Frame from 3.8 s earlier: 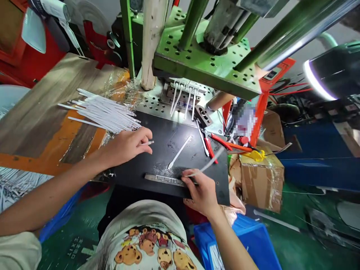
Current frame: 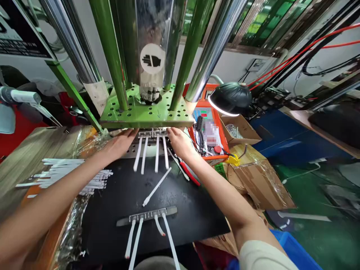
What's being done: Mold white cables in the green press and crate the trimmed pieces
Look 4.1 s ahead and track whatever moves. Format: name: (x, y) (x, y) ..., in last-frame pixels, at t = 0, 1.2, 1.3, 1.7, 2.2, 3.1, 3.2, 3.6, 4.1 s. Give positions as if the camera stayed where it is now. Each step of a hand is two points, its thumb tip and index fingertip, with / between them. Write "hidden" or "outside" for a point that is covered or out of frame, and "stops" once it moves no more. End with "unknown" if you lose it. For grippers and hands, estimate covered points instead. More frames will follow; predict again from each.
slotted metal jig bar: (152, 133) (158, 228) (158, 228) (158, 228) (158, 228) (158, 228) (158, 228) (158, 228) (155, 225)
short white cable: (136, 244) (141, 142) (141, 142) (141, 141) (143, 143) (143, 148) stops
short white cable: (159, 227) (154, 137) (154, 138) (154, 139) (153, 140) (153, 146) stops
short white cable: (130, 239) (136, 140) hidden hidden hidden (139, 147) stops
short white cable: (171, 241) (158, 141) (157, 141) (157, 141) (157, 143) (156, 147) stops
left hand: (130, 145)/(137, 137) (137, 127)/(137, 122) unknown

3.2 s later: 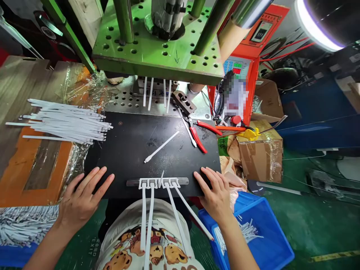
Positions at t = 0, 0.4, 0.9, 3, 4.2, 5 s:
white plastic runner: (161, 179) (161, 179) (161, 177) (121, 162) hidden hidden
left hand: (99, 187)/(113, 176) (101, 188)/(113, 175) (131, 179)/(138, 181) (94, 161)/(98, 160) (98, 187)/(108, 172) (153, 159)/(146, 152)
right hand: (205, 187)/(195, 172) (204, 187)/(196, 172) (175, 175)/(170, 180) (252, 189)/(247, 182) (233, 186)/(231, 179) (184, 139)/(187, 139)

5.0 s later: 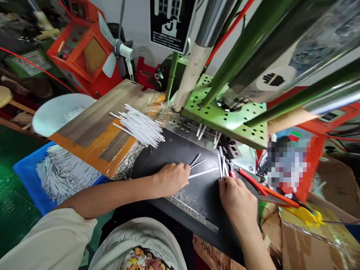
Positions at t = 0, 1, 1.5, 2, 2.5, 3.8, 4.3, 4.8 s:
slotted metal jig bar: hidden (216, 115) (216, 115) (216, 115) (216, 115) (216, 115) (220, 122) (224, 130)
slotted metal jig bar: (191, 212) (181, 201) (189, 208) (174, 190) (178, 191) (182, 194) stops
short white cable: (205, 128) (205, 128) (205, 128) (205, 128) (205, 128) (205, 128) (202, 129) (209, 145)
short white cable: (217, 132) (217, 132) (217, 132) (217, 132) (217, 132) (217, 132) (212, 133) (225, 153)
short white cable: (201, 125) (201, 125) (201, 125) (201, 125) (201, 125) (201, 125) (197, 126) (200, 143)
short white cable: (220, 135) (220, 135) (220, 135) (220, 135) (220, 135) (220, 135) (216, 136) (230, 159)
short white cable: hidden (136, 173) (189, 209) (185, 208) stops
short white cable: hidden (191, 158) (204, 224) (201, 209) stops
short white cable: hidden hidden hidden hidden hidden (177, 212) (185, 203) (185, 203)
short white cable: hidden hidden hidden hidden hidden (208, 237) (206, 224) (206, 224)
left hand: (187, 182)/(183, 173) (154, 138)/(159, 130) (183, 208)/(188, 210) (163, 173)/(166, 172) (154, 132)/(154, 133) (169, 191)/(174, 192) (206, 106)/(210, 105) unknown
right hand: (221, 178)/(223, 179) (194, 179)/(190, 179) (197, 219)/(193, 215) (198, 198)/(181, 194) (173, 142)/(170, 142) (204, 207)/(195, 203) (231, 116)/(230, 112) (247, 145)/(238, 137)

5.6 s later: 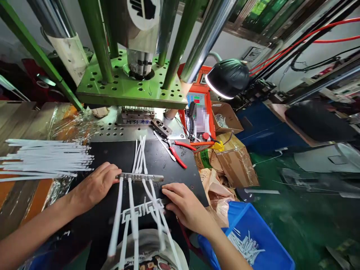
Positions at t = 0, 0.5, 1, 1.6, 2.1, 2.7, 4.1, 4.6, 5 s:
white plastic runner: (143, 206) (141, 205) (141, 205) (141, 205) (141, 205) (141, 205) (143, 182) (178, 172) hidden
short white cable: (133, 208) (137, 127) (134, 126) stops
short white cable: (151, 197) (147, 122) (143, 123) stops
short white cable: (117, 216) (129, 128) (128, 125) stops
short white cable: (157, 214) (154, 127) (149, 127) (148, 123) stops
left hand: (114, 176)/(121, 175) (124, 116)/(127, 110) unknown
right hand: (169, 198)/(161, 190) (156, 111)/(151, 110) (152, 107)/(149, 102) (162, 146)/(157, 139) (187, 201)/(178, 189) (188, 202)/(178, 188) (153, 158)/(147, 159) (205, 173)/(199, 166) (236, 196)/(233, 189)

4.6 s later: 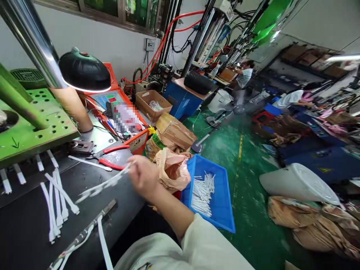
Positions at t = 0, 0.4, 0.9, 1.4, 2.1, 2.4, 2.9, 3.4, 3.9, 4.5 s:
slotted metal jig bar: (84, 234) (84, 234) (78, 242) (72, 247) (72, 247) (62, 256) (72, 247) (53, 260) (53, 260) (62, 250)
short white cable: hidden hidden hidden hidden outside (83, 212) (98, 256) (79, 256) stops
short white cable: hidden hidden hidden hidden hidden hidden hidden hidden outside (109, 216)
right hand: (130, 166)/(125, 163) (172, 162)/(170, 158) (84, 230)/(73, 241) (62, 192)/(71, 183) (40, 220)/(40, 228) (87, 225)/(82, 233) (96, 233)/(80, 246) outside (36, 223)/(35, 229) (94, 226)/(87, 233)

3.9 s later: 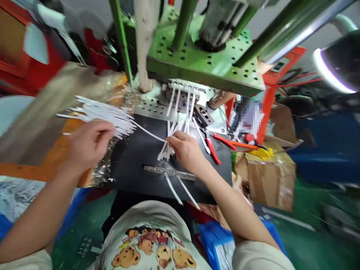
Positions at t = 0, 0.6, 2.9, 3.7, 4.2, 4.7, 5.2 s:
slotted metal jig bar: (183, 88) (183, 88) (202, 200) stops
white plastic runner: hidden hidden (195, 192) hidden hidden (171, 183) (171, 183)
short white cable: (173, 190) (173, 190) (171, 187) (180, 107) (176, 106) (178, 105) (181, 105)
short white cable: (188, 193) (188, 193) (187, 192) (188, 109) (185, 106) (188, 106) (191, 106)
short white cable: hidden (140, 201) (161, 182) (174, 106) (170, 105) (173, 104) (176, 103)
short white cable: (150, 133) (203, 189) (193, 193) (194, 111) (193, 109) (194, 109) (196, 109)
left hand: (115, 134)/(115, 133) (158, 173)/(163, 172) (150, 162)/(156, 160) (177, 86)/(176, 78) (169, 96)/(173, 91) (164, 112)/(176, 102) unknown
right hand: (171, 145)/(165, 146) (189, 180)/(184, 180) (220, 204)/(211, 192) unknown

